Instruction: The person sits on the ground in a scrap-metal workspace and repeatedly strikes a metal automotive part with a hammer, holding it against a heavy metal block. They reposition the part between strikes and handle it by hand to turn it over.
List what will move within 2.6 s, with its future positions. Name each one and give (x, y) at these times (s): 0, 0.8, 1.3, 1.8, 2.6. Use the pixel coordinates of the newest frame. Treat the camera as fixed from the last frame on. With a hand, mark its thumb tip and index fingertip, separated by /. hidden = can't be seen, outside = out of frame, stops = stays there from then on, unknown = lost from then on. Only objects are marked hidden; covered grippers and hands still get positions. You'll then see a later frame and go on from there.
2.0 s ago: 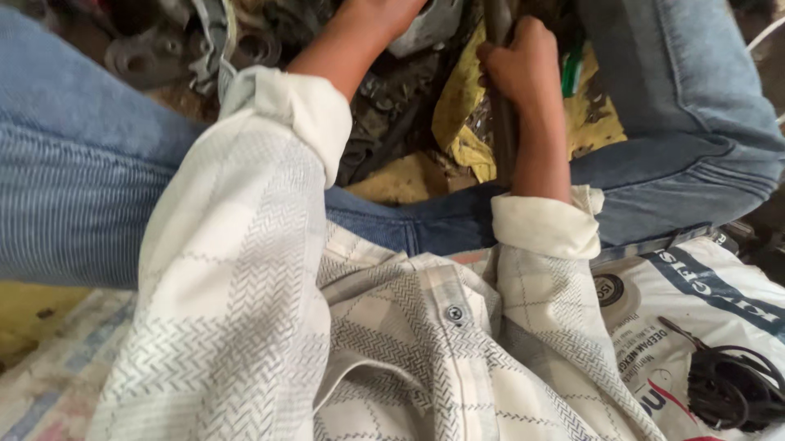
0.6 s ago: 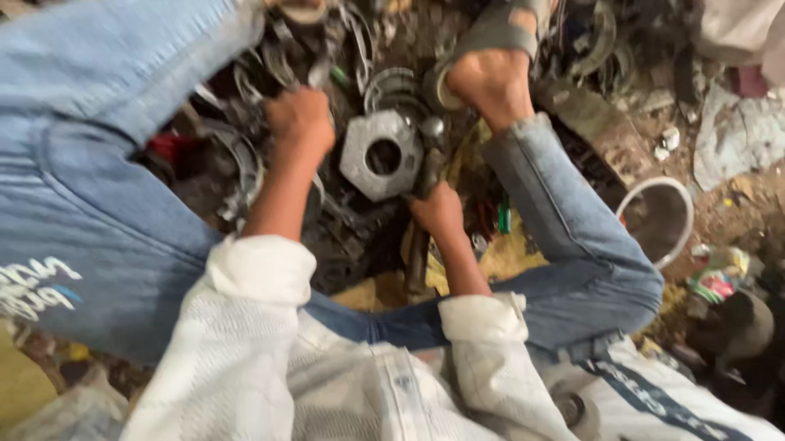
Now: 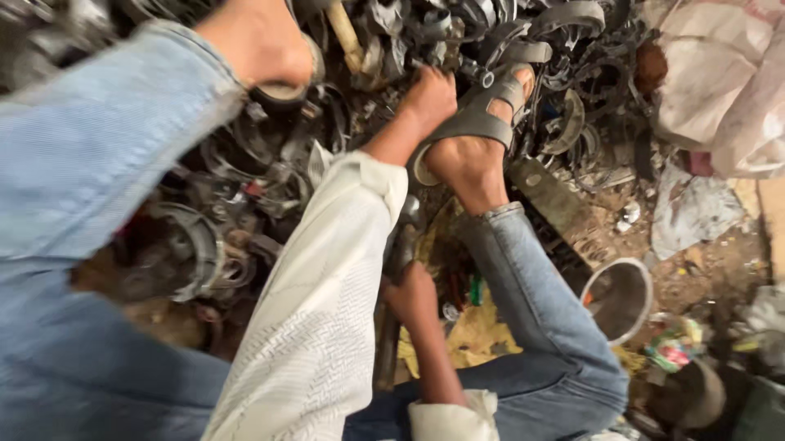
ball-peen hammer with wooden handle: (400, 263) (422, 243) (417, 228) (384, 218) (421, 231)
curved metal brake shoe: hidden hidden (369, 169) (373, 160) (378, 145)
right hand: (378, 279)/(405, 277) (405, 257)/(430, 250) (405, 240)/(417, 244) (365, 233)/(384, 219) (395, 251)/(407, 248)

